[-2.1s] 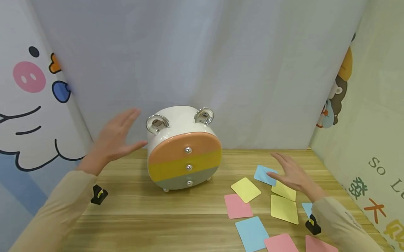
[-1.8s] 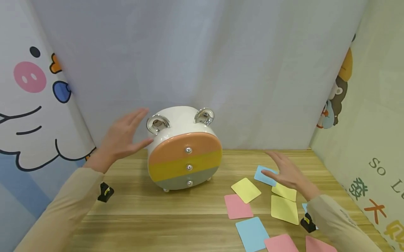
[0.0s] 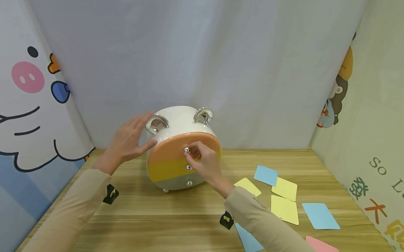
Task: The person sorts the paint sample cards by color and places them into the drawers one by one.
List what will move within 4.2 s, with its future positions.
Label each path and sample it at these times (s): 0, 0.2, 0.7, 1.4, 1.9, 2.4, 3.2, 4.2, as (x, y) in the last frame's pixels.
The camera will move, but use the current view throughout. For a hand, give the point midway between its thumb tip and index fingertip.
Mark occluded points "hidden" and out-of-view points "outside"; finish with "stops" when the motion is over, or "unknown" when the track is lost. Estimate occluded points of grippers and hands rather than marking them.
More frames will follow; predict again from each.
orange drawer: (184, 148) (184, 147) (185, 149) (187, 155) (189, 161) (190, 166) stops
right hand: (186, 150) (185, 150) (186, 151) (190, 158) (192, 166) (193, 173) (195, 174) (257, 170)

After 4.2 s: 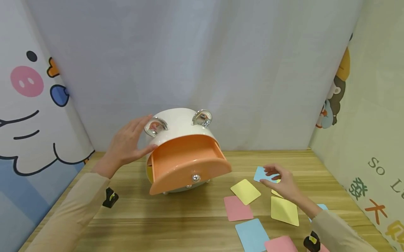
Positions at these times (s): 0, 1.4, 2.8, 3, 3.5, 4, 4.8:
yellow paint sample card: (277, 192) (286, 190) (271, 168) (261, 152) (230, 138) (206, 149) (203, 156)
right hand: (256, 171) (281, 185) (272, 157) (263, 143) (234, 127) (210, 140) (209, 145)

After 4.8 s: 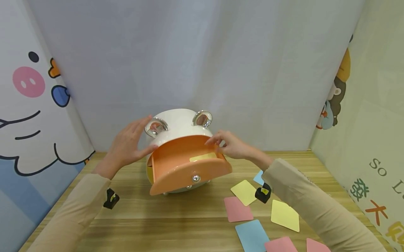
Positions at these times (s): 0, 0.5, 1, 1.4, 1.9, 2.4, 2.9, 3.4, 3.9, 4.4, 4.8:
yellow paint sample card: (285, 216) (285, 216) (285, 216) (285, 216) (285, 216) (285, 215) (284, 216) (281, 207) (276, 178) (244, 140) (215, 135)
right hand: (210, 146) (221, 142) (250, 160) (266, 184) (277, 208) (279, 212) (279, 211) (277, 203) (271, 177) (243, 142) (216, 136)

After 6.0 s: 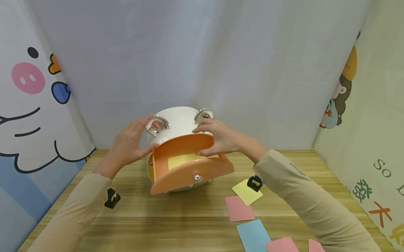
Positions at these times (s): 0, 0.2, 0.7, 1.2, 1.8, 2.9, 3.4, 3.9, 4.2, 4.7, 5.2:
yellow paint sample card: (247, 193) (247, 193) (247, 193) (247, 193) (246, 192) (248, 193) (252, 193) (256, 187) (259, 174) (253, 150) (227, 136)
right hand: (194, 142) (198, 141) (231, 145) (243, 168) (242, 184) (242, 183) (249, 178) (254, 170) (257, 158) (252, 135) (228, 122)

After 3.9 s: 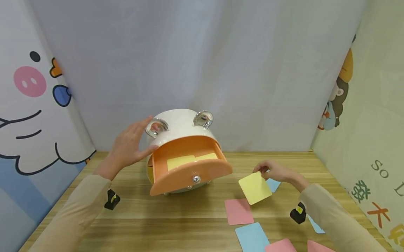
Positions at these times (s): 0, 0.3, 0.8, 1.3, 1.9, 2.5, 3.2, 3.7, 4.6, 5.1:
yellow paint sample card: (255, 188) (257, 175) (251, 151) (225, 138) (198, 149) (195, 154) (194, 157) stops
right hand: (252, 171) (255, 159) (251, 136) (227, 124) (202, 137) (200, 144) (208, 133) (205, 154) (194, 178) (193, 176)

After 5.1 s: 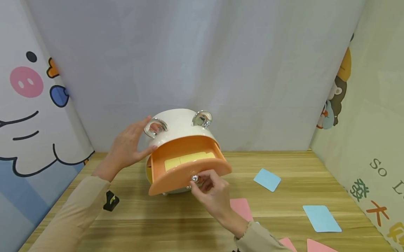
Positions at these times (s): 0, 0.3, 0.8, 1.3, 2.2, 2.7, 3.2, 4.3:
orange drawer: (190, 171) (189, 167) (187, 162) (185, 155) (183, 151) stops
yellow drawer: (149, 174) (149, 174) (149, 174) (149, 174) (149, 174) (149, 174) (149, 174) (185, 170)
right hand: (193, 176) (193, 173) (190, 165) (187, 158) (184, 152) (185, 152) (190, 160) (186, 169)

